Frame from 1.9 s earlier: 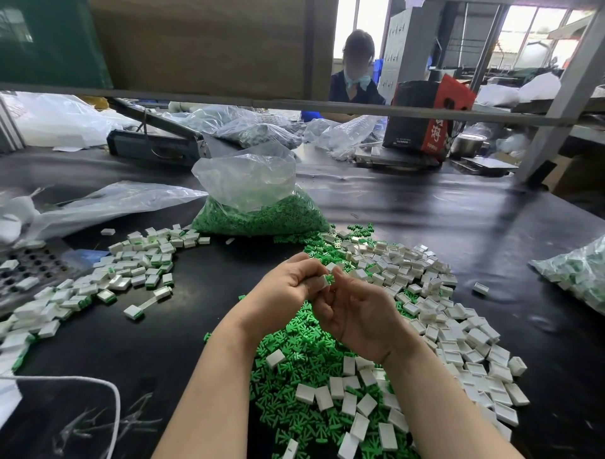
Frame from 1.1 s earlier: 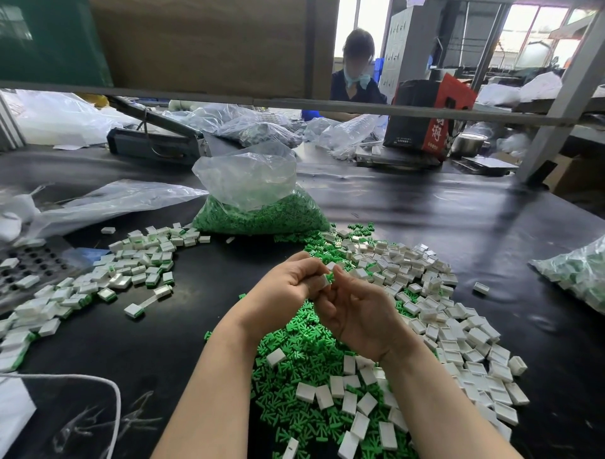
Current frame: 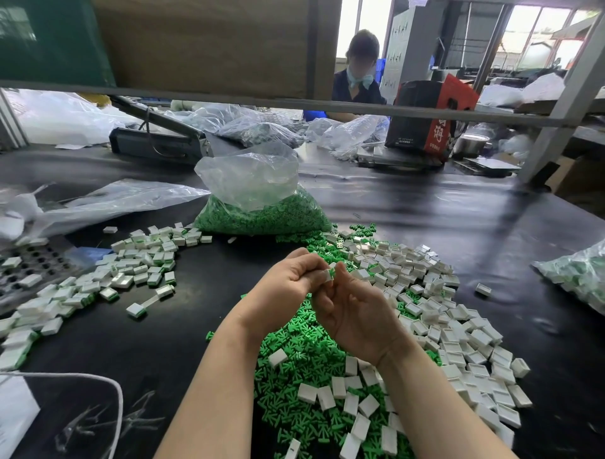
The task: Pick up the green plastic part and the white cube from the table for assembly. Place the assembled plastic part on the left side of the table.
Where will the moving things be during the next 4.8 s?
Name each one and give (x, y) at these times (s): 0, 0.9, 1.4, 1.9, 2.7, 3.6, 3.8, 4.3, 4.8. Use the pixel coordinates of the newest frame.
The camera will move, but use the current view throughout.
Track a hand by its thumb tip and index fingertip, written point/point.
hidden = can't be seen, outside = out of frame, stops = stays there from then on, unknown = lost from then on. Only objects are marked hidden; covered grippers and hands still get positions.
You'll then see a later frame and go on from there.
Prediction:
white cube with green insert: (331, 274) (332, 272) (331, 271) (328, 272) hidden hidden (206, 267) (204, 269) (203, 271)
left hand: (327, 273)/(331, 285) (327, 271)/(335, 282) (327, 269)/(335, 278) (328, 272)/(333, 280) (329, 276)/(327, 284) (277, 254)/(284, 261) (210, 265)/(217, 263) (183, 264)/(198, 258) (287, 263)/(293, 261)
right hand: (334, 264)/(314, 277) (337, 259)/(314, 277) (336, 262)/(311, 274) (331, 264)/(315, 277) (317, 274)/(301, 274) (332, 266)/(328, 282) (364, 277)/(367, 280) (392, 290)/(382, 272) (392, 287)/(398, 285)

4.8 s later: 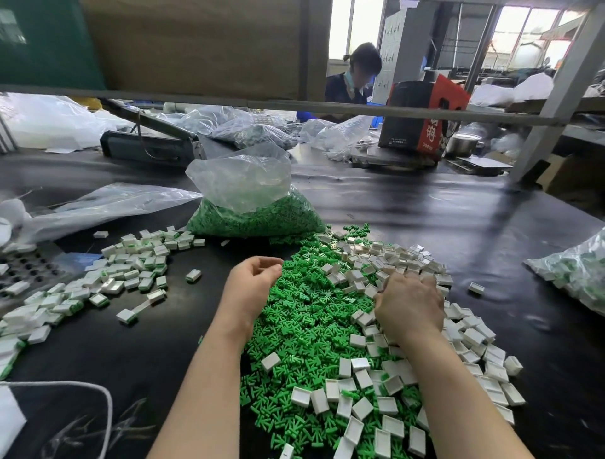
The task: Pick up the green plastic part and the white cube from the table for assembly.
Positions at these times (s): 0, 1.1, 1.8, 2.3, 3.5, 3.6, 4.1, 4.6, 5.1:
white plastic cube: hidden (313, 268) (304, 254) (299, 255) (319, 267) (325, 271) stops
small green plastic part: hidden hidden (331, 299) (320, 259) (327, 265) (330, 269) (324, 278) stops
left hand: (280, 266)/(286, 263) (323, 276)/(315, 244) (310, 262)/(314, 252) (307, 257)/(304, 247) (323, 268)/(316, 264) (326, 274)/(320, 271) (319, 279)/(321, 285) (323, 276)/(323, 281) (320, 279)/(325, 282)
right hand: (386, 287)/(392, 286) (318, 309)/(318, 291) (325, 297)/(326, 295) (327, 267)/(319, 252) (329, 261)/(329, 269) (329, 269)/(331, 286) (328, 272)/(333, 289) (328, 265)/(332, 283) (324, 275)/(331, 295)

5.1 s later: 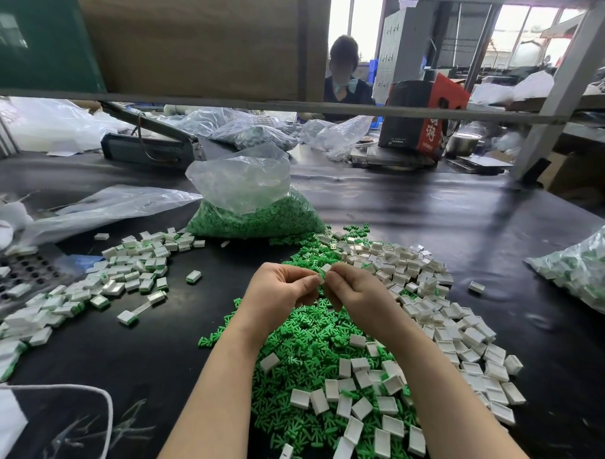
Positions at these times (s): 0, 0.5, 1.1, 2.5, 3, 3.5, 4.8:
white plastic cube: (322, 274) (319, 294) (322, 278) hidden hidden hidden hidden
small green plastic part: (321, 280) (320, 296) (322, 280) hidden hidden hidden hidden
left hand: (319, 279)/(324, 282) (319, 293)/(327, 295) (318, 281)/(323, 276) (317, 277)/(322, 281) (321, 275)/(320, 283) (314, 276)/(316, 285) (187, 272)/(202, 272)
right hand: (324, 275)/(330, 295) (319, 293)/(331, 312) (327, 270)/(317, 309) (316, 264)/(294, 272) (314, 267)/(297, 277) (312, 265)/(298, 287) (393, 291)/(386, 277)

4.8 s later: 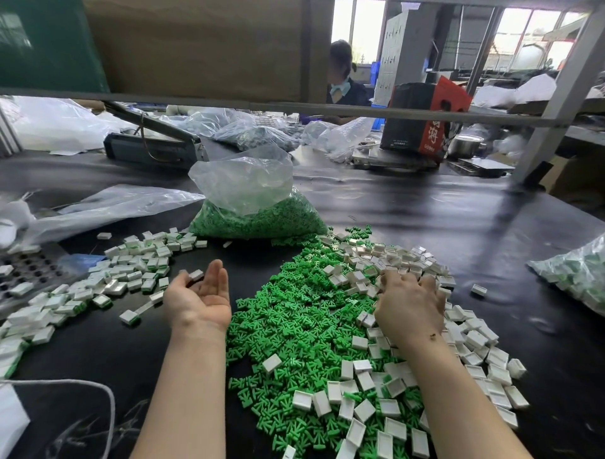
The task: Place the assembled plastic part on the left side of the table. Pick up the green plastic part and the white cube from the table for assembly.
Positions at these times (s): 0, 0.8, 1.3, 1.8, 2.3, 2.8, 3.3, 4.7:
white plastic cube: hidden hidden (326, 274) (293, 269) (292, 265) hidden hidden (306, 261)
small green plastic part: hidden hidden hidden hidden (315, 307) (327, 261) (326, 264) (323, 259)
left hand: (190, 272)/(205, 272) (240, 262)/(253, 256) (312, 272)/(323, 277) (303, 274)/(301, 263) (304, 269)/(296, 257) (321, 282)/(319, 283) (316, 277)/(316, 277) (305, 264)/(302, 257)
right hand: (395, 293)/(388, 278) (371, 291)/(361, 274) (320, 277)/(325, 268) (302, 311)/(299, 298) (314, 304)/(308, 302) (324, 270)/(328, 258) (334, 262)/(322, 257) (325, 263)/(323, 254)

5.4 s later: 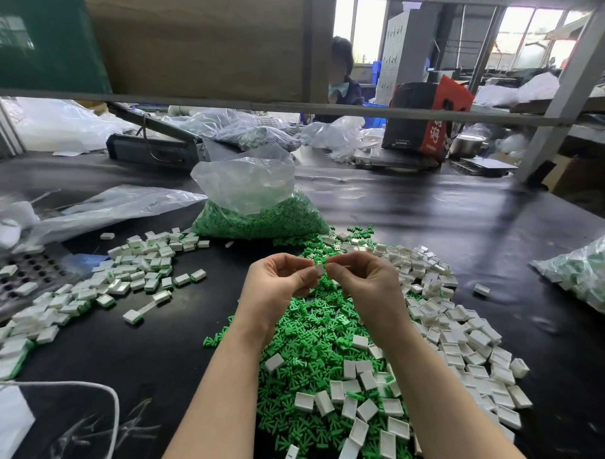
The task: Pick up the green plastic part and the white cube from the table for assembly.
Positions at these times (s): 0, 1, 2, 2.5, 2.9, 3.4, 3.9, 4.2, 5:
white plastic cube: (319, 270) (326, 294) (324, 292) (324, 289) (325, 292) (324, 299) (323, 299) (327, 289) (333, 271)
small green plastic part: (324, 266) (329, 294) (326, 293) (325, 290) hidden hidden hidden (326, 291) (334, 271)
left hand: (321, 270)/(314, 265) (326, 289)/(325, 301) (324, 288)/(320, 299) (320, 284)/(317, 300) (324, 288)/(321, 301) (327, 299)/(318, 312) (324, 298)/(313, 314) (323, 287)/(323, 303) (329, 271)/(336, 269)
right hand: (327, 266)/(327, 262) (328, 291)/(337, 309) (327, 290)/(333, 312) (326, 286)/(333, 310) (324, 292)/(334, 311) (322, 303)/(333, 320) (318, 301)/(332, 320) (326, 288)/(332, 312) (338, 253)/(317, 283)

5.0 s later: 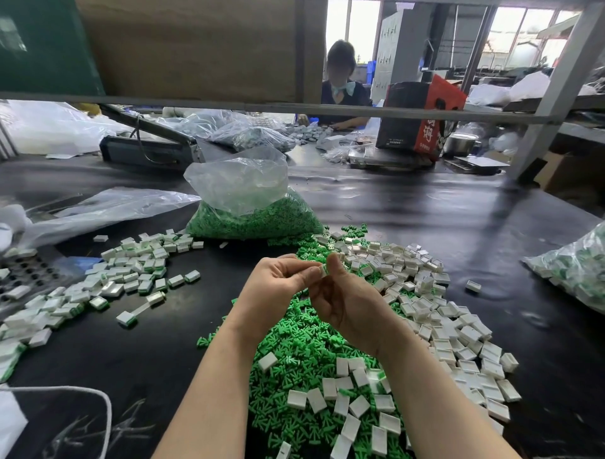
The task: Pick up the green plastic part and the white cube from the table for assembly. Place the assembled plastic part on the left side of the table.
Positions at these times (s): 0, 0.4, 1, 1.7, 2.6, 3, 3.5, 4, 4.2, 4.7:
white plastic cube: (323, 270) (318, 271) hidden hidden (161, 279) (148, 293) stops
white plastic cube: hidden hidden hidden hidden hidden hidden (358, 283) (307, 277) (303, 268) (302, 265)
small green plastic part: hidden hidden hidden hidden hidden hidden hidden hidden (315, 316) (322, 271)
left hand: (321, 269)/(328, 268) (320, 270)/(326, 278) (313, 280)/(319, 288) (315, 280)/(323, 289) (165, 282)/(169, 271) (188, 261)/(206, 253) (305, 273)/(312, 270) (312, 278)/(314, 271) (313, 279)/(305, 258) (313, 274)/(302, 262)
right hand: (329, 252)/(308, 282) (324, 256)/(306, 290) (312, 266)/(298, 291) (310, 271)/(297, 290) (363, 285)/(363, 282) (361, 289)/(344, 265) (350, 282)/(350, 278) (320, 287)/(315, 286) (312, 315)/(304, 310) (327, 276)/(321, 271)

